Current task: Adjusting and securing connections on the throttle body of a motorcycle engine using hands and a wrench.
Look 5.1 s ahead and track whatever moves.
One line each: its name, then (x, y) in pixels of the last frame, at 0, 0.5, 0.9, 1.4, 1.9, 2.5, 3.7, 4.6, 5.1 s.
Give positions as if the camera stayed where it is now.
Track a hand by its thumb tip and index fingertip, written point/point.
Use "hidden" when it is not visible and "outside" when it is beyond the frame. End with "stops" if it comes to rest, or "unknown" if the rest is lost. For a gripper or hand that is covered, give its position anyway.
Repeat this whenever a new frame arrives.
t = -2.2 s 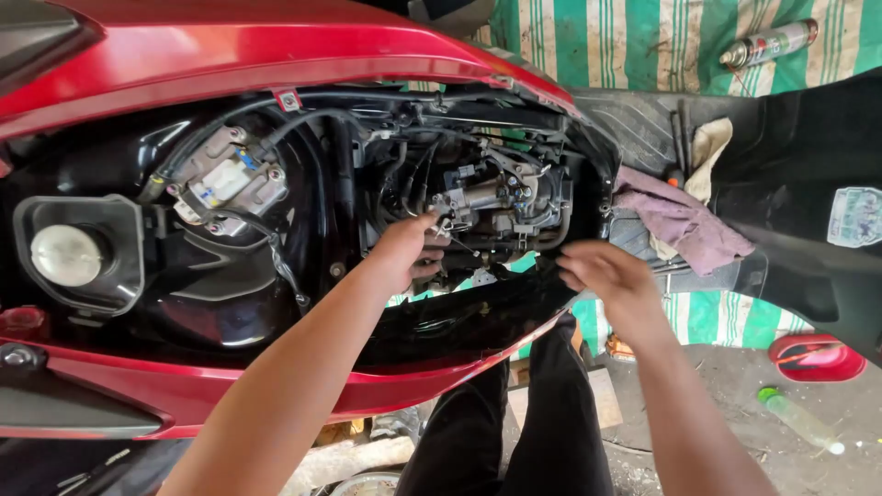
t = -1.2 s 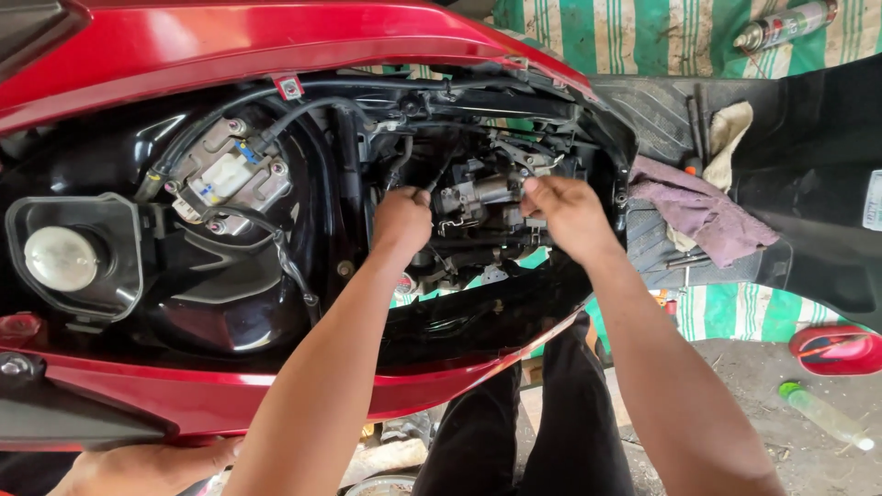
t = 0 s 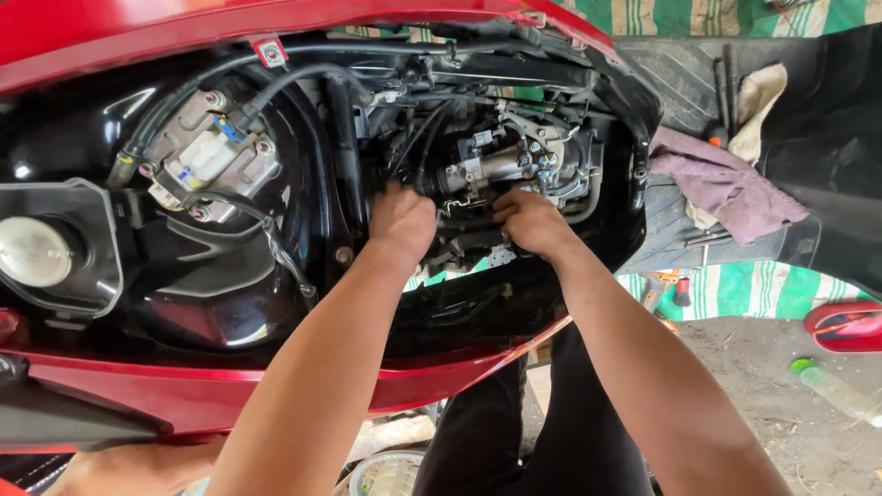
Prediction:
black throttle cable with curved metal end: (411, 204) (399, 178) (385, 188) (392, 185) (397, 190) (403, 195) (414, 208) stops
second black throttle cable with curved metal end: (390, 176) (386, 185) (383, 192) (379, 200) stops
left hand: (418, 210)/(413, 205) (456, 197)/(453, 199) (483, 180)/(475, 197) (512, 170)/(499, 179) (427, 188)/(425, 199) (414, 229)/(410, 224) (433, 232)/(420, 211) (434, 233)/(426, 217) (431, 235)/(426, 223)
right hand: (510, 229)/(495, 206) (523, 213)/(498, 196) (494, 209)/(498, 208) (501, 201)/(496, 207) (482, 219)/(481, 222) (492, 220)/(483, 218) (512, 251)/(485, 225) (493, 214)/(485, 205) (475, 207)/(475, 200)

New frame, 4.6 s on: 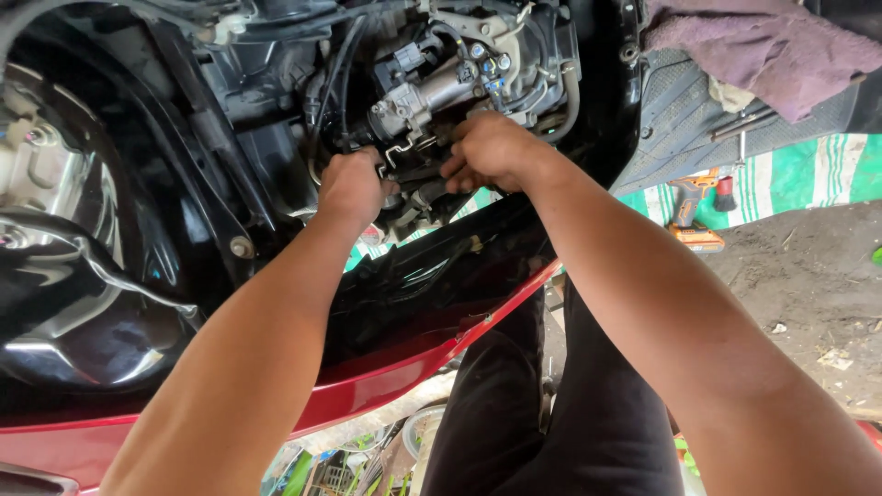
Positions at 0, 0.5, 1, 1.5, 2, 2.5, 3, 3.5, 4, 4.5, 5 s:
black throttle cable with curved metal end: (364, 163) (364, 161) (355, 152) (341, 111) (325, 105) (318, 139) (337, 151) (366, 162) (354, 158) (357, 141) (385, 146)
second black throttle cable with curved metal end: (314, 163) (314, 163) (314, 163) (301, 138) (283, 104) (255, 125) (255, 125) (255, 125) (255, 125) (255, 125) (275, 100)
left hand: (393, 187)/(381, 169) (386, 190)/(380, 177) (374, 179)/(378, 183) (361, 133)/(375, 152) (319, 139)/(332, 133) (334, 169)/(331, 183) (344, 182)/(347, 190) (386, 187)/(372, 159) (361, 153)/(363, 162) (376, 165)/(366, 149) (330, 132)/(259, 84)
right hand: (454, 148)/(448, 138) (428, 144)/(434, 135) (418, 140)/(445, 136) (455, 148)/(441, 136) (457, 154)/(448, 141) (460, 144)/(452, 150) (465, 143)/(453, 144) (463, 134)/(442, 135) (427, 156)/(434, 167) (443, 129)/(443, 133) (455, 98)/(419, 85)

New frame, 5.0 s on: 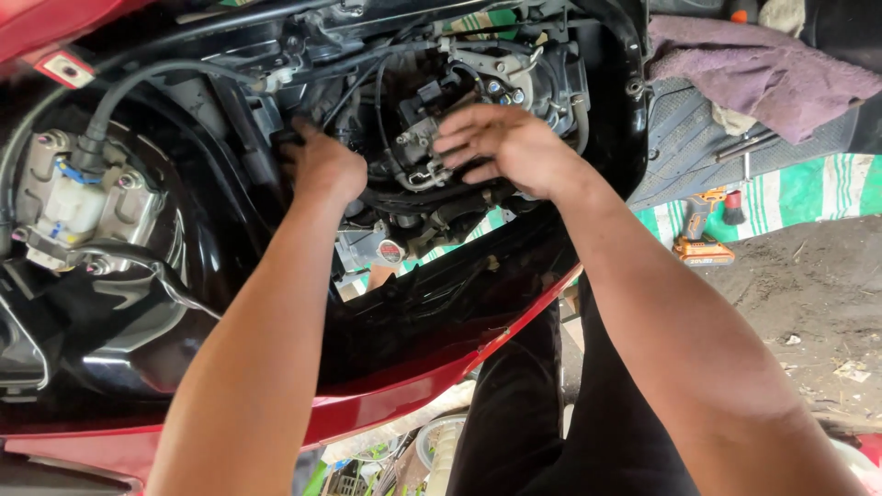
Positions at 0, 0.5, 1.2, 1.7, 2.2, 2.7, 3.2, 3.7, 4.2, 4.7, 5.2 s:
black throttle cable with curved metal end: (408, 183) (360, 166) (404, 182) (411, 181) hidden hidden hidden hidden hidden hidden hidden
second black throttle cable with curved metal end: (309, 142) (333, 117) (270, 157) stops
left hand: (355, 166)/(291, 123) (340, 107)/(358, 123) (393, 190)/(420, 162) (419, 195)/(407, 180) (433, 135)/(437, 149) (458, 123)/(467, 136) (481, 122)/(486, 133) (488, 129)/(498, 128) (499, 109)/(503, 121) (489, 118)/(490, 134) (494, 122)/(497, 132)
right hand: (472, 141)/(439, 129) (397, 208)/(392, 182) (466, 119)/(451, 149) (470, 175)/(466, 169) (475, 180)/(459, 173) (474, 176)/(474, 179) (480, 169)/(465, 176) (511, 196)/(493, 193) (488, 187)/(480, 185) (489, 186)/(479, 188) (495, 191)/(480, 193)

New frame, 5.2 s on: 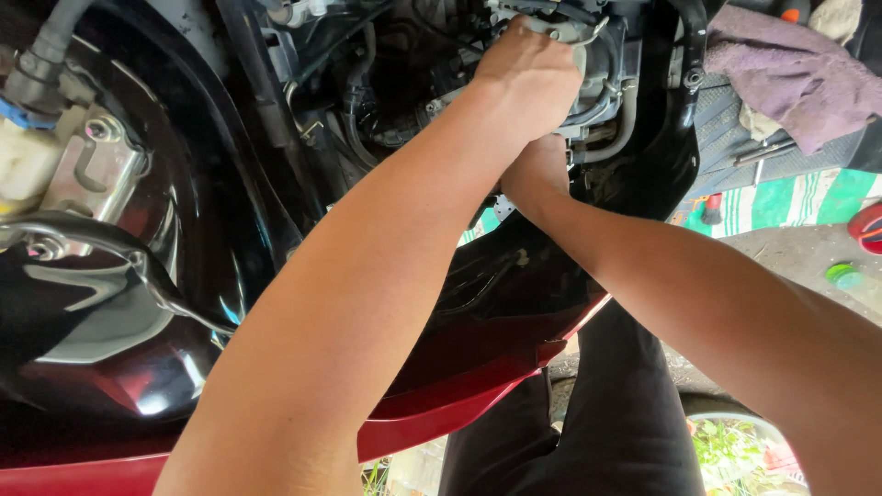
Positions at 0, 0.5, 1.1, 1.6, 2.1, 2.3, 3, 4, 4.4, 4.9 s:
left hand: (540, 91)/(541, 104) (530, 91)/(528, 108) (549, 97)/(536, 111) (541, 116)/(526, 127) (526, 108)/(519, 128) (528, 108)/(519, 129) (488, 137)/(483, 156) (469, 197)/(466, 198) (455, 207)/(455, 212) (448, 180)/(419, 180)
right hand: (524, 171)/(510, 172) (517, 165)/(505, 153) (515, 164)/(489, 158) (513, 167)/(502, 156) (510, 173)/(500, 160) (505, 170)/(506, 154) (511, 165)/(505, 174) (496, 154)/(494, 151) (495, 155)/(495, 152) (480, 198)/(492, 146)

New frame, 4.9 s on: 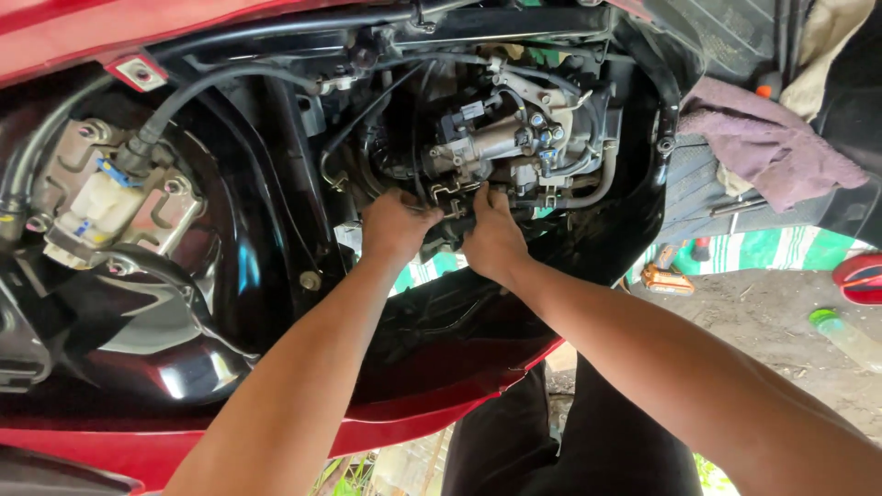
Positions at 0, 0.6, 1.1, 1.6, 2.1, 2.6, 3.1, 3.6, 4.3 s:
left hand: (442, 213)/(417, 208) (443, 211)/(431, 206) (442, 210)/(427, 200) (426, 213)/(417, 201) (425, 213)/(414, 204) (428, 209)/(411, 199) (424, 208)/(411, 199) (427, 207)/(408, 191) (427, 211)/(422, 210)
right hand: (468, 231)/(484, 185) (465, 237)/(481, 188) (472, 230)/(476, 197) (485, 191)/(490, 179) (477, 181)/(483, 175) (462, 184)/(480, 172) (458, 197)/(488, 184) (474, 183)/(468, 180) (484, 186)/(485, 180)

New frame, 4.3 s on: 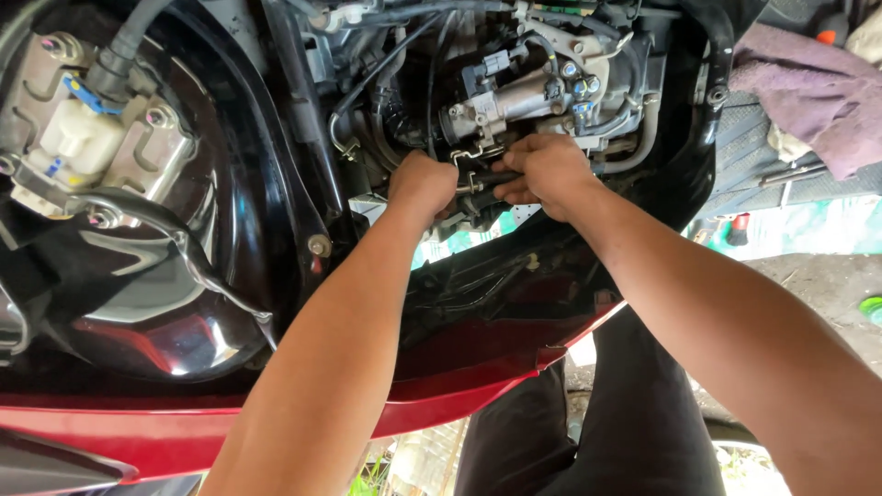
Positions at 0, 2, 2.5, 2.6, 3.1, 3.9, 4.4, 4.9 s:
black throttle cable with curved metal end: (451, 189) hidden (462, 151) (463, 148) (428, 162) (425, 172) stops
second black throttle cable with curved metal end: (333, 128) hidden hidden hidden (351, 88) (321, 63) (326, 94) hidden
right hand: (507, 155)/(507, 150) (507, 143)/(509, 161) (505, 170)/(501, 164) (503, 168)/(498, 156) (506, 160)/(502, 150) (517, 169)/(483, 161) (508, 179)/(477, 163) (549, 157)/(513, 139)

